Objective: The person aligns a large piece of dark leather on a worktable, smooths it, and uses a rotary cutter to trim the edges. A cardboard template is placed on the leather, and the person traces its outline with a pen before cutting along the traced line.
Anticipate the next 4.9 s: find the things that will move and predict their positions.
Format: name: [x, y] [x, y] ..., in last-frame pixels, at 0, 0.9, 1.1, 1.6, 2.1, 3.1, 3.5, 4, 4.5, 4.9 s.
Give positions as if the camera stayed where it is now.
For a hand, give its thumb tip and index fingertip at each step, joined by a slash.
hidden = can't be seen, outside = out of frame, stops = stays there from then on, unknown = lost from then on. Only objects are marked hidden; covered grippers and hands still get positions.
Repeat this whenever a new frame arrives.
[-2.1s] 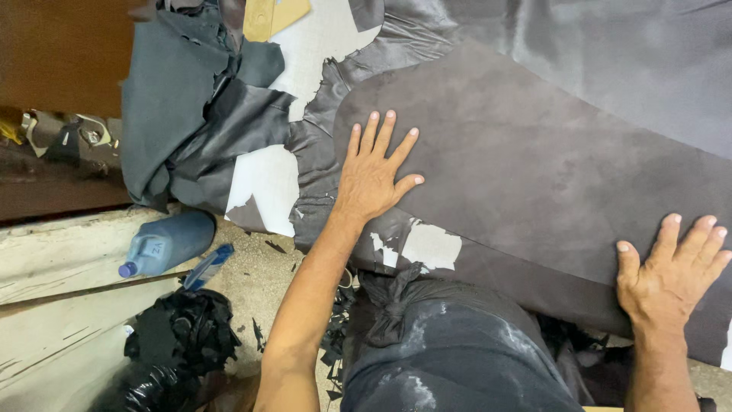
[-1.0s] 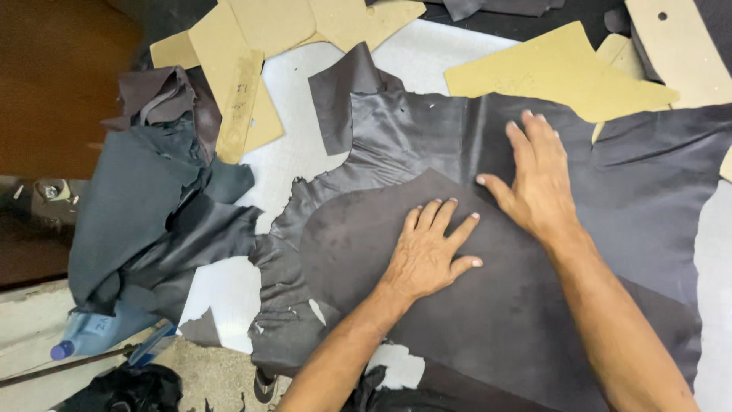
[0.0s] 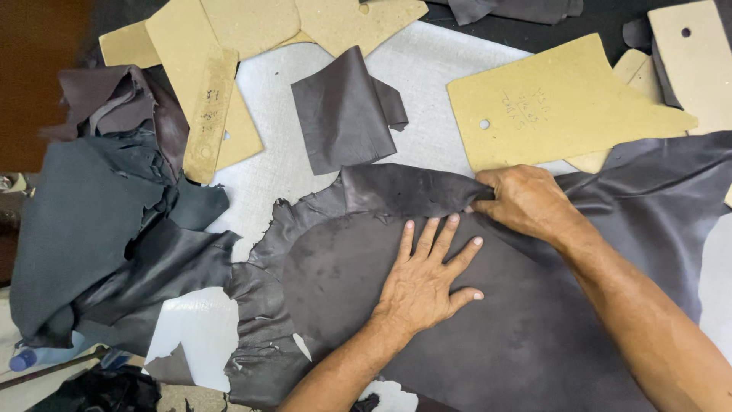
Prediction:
large dark leather hide: [526, 252] [531, 257] [527, 255] [517, 238] stops
left hand: [483, 296]/[479, 238] [481, 297]/[477, 240] [480, 296]/[477, 239] [484, 301]/[481, 239] [477, 297]/[474, 241] [460, 251]/[446, 197] [504, 320]/[506, 281] [466, 357]/[472, 341] [484, 378]/[492, 359] outside
right hand: [473, 210]/[479, 186] [488, 212]/[493, 199] [495, 205]/[495, 194] [578, 273]/[608, 253] [569, 399]/[616, 377] outside/[653, 402] outside outside outside outside

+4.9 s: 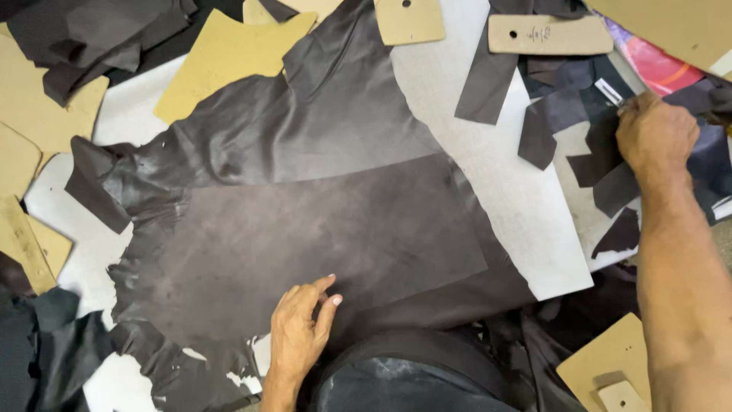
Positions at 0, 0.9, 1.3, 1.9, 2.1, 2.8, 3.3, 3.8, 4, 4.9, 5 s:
silver utility knife: [612, 95] [478, 187] [450, 171] [470, 221] [477, 222] [477, 222] [473, 210] [465, 202] [463, 202] [481, 243] [486, 259]
thin dark leather strip: hidden hidden hidden hidden hidden [471, 172] [473, 177] [473, 182] [474, 183] [480, 199] [488, 202]
left hand: [338, 296]/[332, 276] [440, 207]/[439, 168] [439, 194]/[442, 161] [438, 197]/[442, 162] [447, 182]/[451, 161] [468, 167]/[474, 161] [470, 171]/[475, 168] [474, 169]/[480, 167] [475, 172]/[483, 164] [496, 162]/[496, 167] [508, 160]/[506, 168]
right hand: [629, 102]/[637, 104] [487, 205]/[488, 182] [462, 188]/[460, 163] [477, 238]/[476, 212] [491, 238]/[486, 214] [481, 243]/[484, 218] [475, 222]/[476, 198] [469, 217]/[469, 193] [471, 226]/[469, 202] [490, 260]/[488, 236] [495, 275]/[493, 251]

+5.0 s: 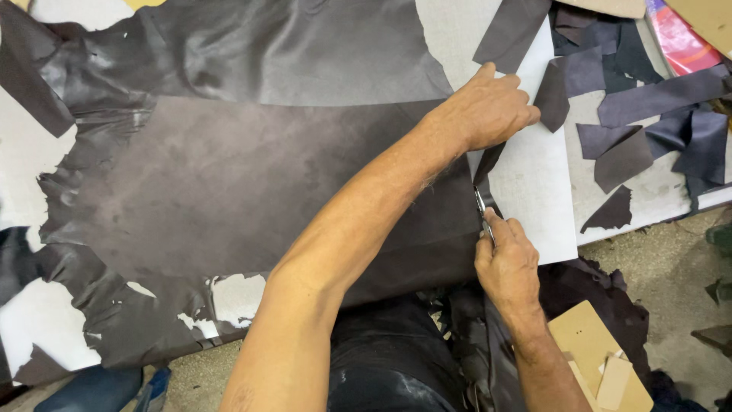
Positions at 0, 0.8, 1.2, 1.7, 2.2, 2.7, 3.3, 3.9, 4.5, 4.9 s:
silver utility knife: [484, 214] [503, 241] [480, 195] [482, 236] [494, 219] [481, 219] [527, 190] [482, 229] [493, 234] [474, 151]
thin dark leather strip: [489, 160] [502, 183] [513, 163] [513, 163] [513, 163] [513, 163] [517, 165] [546, 181] stops
left hand: [521, 114]/[515, 124] [539, 153]/[546, 127] [464, 210]/[465, 186] [459, 206]/[465, 184] [469, 202]/[463, 181] [470, 203]/[459, 176] [469, 208]/[457, 174] [471, 210]/[457, 174] [470, 205]/[460, 171] [450, 162]/[458, 132]
right hand: [486, 236]/[488, 210] [502, 266]/[509, 240] [480, 218]/[486, 192] [482, 257]/[488, 234] [495, 241]/[501, 216] [482, 244]/[485, 221] [555, 208]/[539, 185] [486, 252]/[491, 229] [506, 260]/[510, 232] [472, 174]/[480, 148]

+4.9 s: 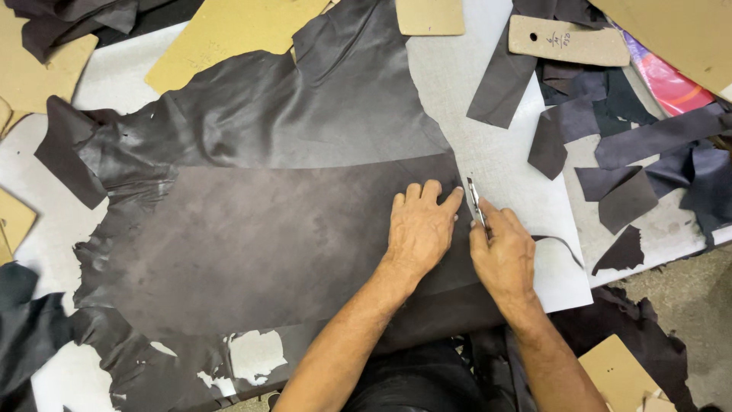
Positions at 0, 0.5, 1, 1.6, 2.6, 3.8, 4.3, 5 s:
silver utility knife: [477, 204] [469, 202] [473, 222] [489, 206] [501, 224] [276, 332] [465, 321] [485, 289]
left hand: [454, 216]/[460, 187] [455, 216]/[459, 188] [455, 216]/[458, 188] [455, 217]/[456, 184] [454, 216]/[458, 185] [212, 363]/[208, 355] [280, 354]/[279, 341] [460, 311]/[471, 281]
right hand: [477, 226]/[483, 200] [473, 220]/[474, 196] [475, 240]/[476, 218] [494, 225]/[499, 201] [521, 243]/[515, 222] [302, 337]/[282, 327] [455, 332]/[461, 313] [491, 312]/[491, 287]

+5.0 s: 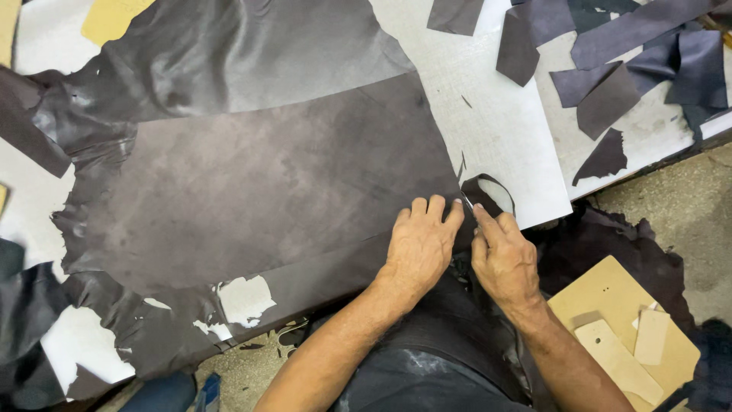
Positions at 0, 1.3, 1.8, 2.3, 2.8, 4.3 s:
silver utility knife: [471, 207] [482, 216] [338, 255] [204, 276] [153, 291] [219, 273]
left hand: [446, 231]/[455, 200] [282, 326]/[278, 309] [222, 333]/[216, 327] [120, 325]/[104, 318] [144, 302]/[124, 290] [197, 294]/[190, 306]
right hand: [479, 230]/[477, 204] [494, 235]/[489, 212] [357, 263]/[344, 251] [227, 282]/[208, 272] [182, 297]/[157, 286] [245, 273]/[228, 267]

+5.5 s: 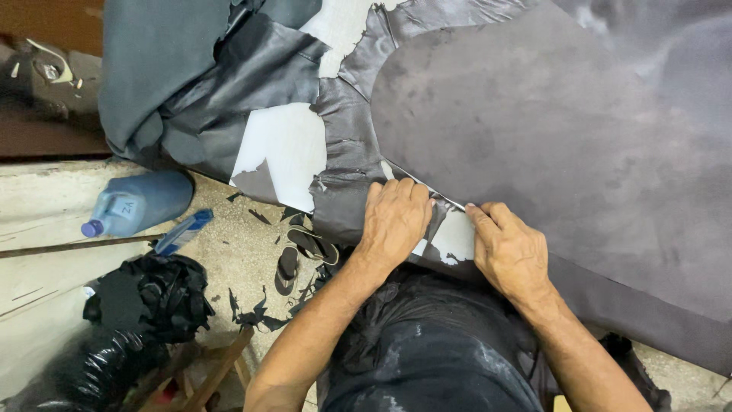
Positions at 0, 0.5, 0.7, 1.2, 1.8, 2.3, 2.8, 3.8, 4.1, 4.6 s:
silver utility knife: [457, 206] [482, 216] [485, 213] [484, 213] [482, 217] [542, 228] [500, 228] [558, 263] [575, 272] [612, 290]
left hand: [434, 202]/[423, 201] [420, 203]/[412, 203] [422, 215]/[419, 210] [462, 211]/[455, 218] [456, 214]/[453, 220] [458, 226]/[460, 219] [490, 205]/[515, 180] [489, 212]/[517, 182] stops
right hand: [480, 226]/[470, 206] [507, 237]/[494, 214] [515, 231]/[496, 209] [510, 227]/[496, 209] [511, 248]/[497, 218] [556, 245]/[550, 230] [524, 256]/[513, 230] [583, 299]/[574, 263] [604, 306]/[593, 273] [637, 336]/[635, 293]

